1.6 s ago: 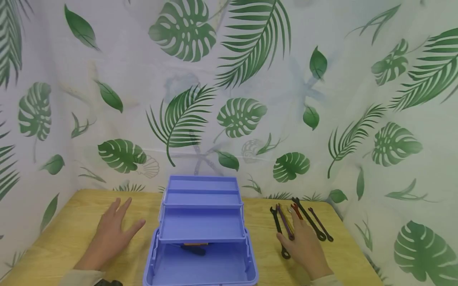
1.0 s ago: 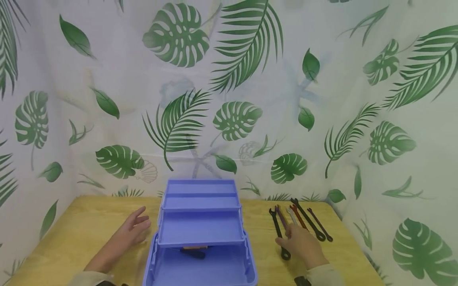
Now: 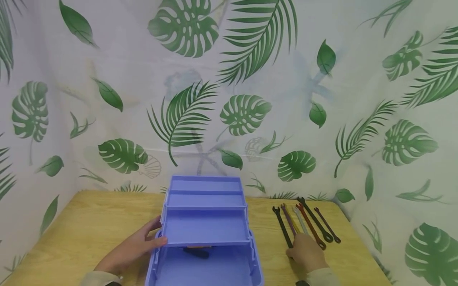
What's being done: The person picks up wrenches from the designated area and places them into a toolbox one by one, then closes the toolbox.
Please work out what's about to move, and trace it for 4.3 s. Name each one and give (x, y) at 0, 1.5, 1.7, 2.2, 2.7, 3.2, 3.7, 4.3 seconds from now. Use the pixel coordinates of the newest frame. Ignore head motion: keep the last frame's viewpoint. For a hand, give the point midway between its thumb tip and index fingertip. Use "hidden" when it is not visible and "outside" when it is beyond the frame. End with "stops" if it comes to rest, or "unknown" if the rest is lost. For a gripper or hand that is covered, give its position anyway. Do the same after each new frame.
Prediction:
black combination wrench: (283, 230) (284, 227) (284, 227) (283, 227) (285, 220) (281, 210) (277, 207) (276, 207)
right hand: (294, 245) (295, 236) (295, 237) (296, 237) (297, 229) (293, 217) (291, 215) (289, 213)

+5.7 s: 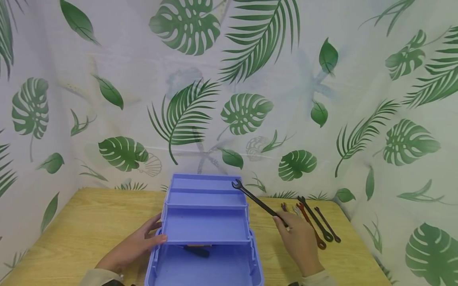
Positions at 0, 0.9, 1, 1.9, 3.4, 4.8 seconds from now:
black combination wrench: (260, 203) (247, 211) (245, 211) (238, 221) (212, 232) (204, 236)
right hand: (277, 210) (268, 214) (267, 214) (260, 219) (240, 225) (230, 227)

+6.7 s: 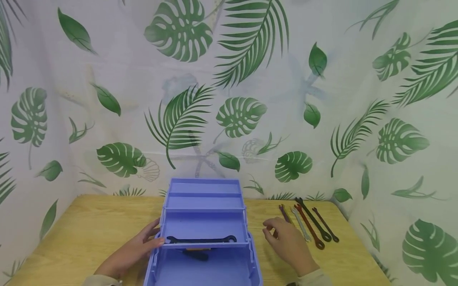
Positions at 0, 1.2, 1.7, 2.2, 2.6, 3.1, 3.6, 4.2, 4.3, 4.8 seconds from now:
purple combination wrench: (286, 218) (286, 218) (286, 218) (288, 222) (286, 224) (284, 224) (281, 224) stops
right hand: (268, 222) (273, 229) (296, 230) (295, 231) (297, 233) (293, 230) stops

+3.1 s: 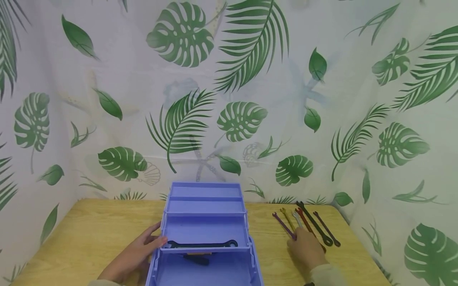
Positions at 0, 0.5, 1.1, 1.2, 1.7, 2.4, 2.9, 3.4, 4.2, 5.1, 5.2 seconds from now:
purple combination wrench: (286, 228) (282, 228) (282, 229) (280, 230) (281, 229) (281, 229) (280, 228) (279, 232) (276, 224) (252, 213) (248, 216)
right hand: (294, 233) (292, 233) (292, 235) (292, 234) (294, 236) (294, 234) (294, 233) (291, 238) (287, 228) (266, 215) (264, 216)

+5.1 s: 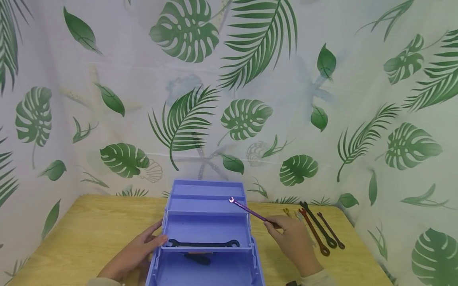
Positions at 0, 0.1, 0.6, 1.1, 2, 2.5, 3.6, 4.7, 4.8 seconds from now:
purple combination wrench: (255, 214) (251, 216) (247, 221) (246, 223) (244, 225) (238, 226) (211, 227) (201, 234) (201, 235)
right hand: (269, 216) (267, 217) (263, 219) (261, 220) (258, 222) (255, 223) (234, 220) (226, 229) (227, 230)

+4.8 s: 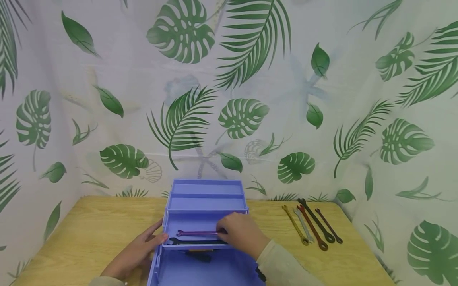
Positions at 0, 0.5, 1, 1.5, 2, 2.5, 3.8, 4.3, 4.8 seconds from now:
right hand: (226, 227) (224, 228) (225, 228) (232, 223) (262, 215) (266, 218) (266, 224) stops

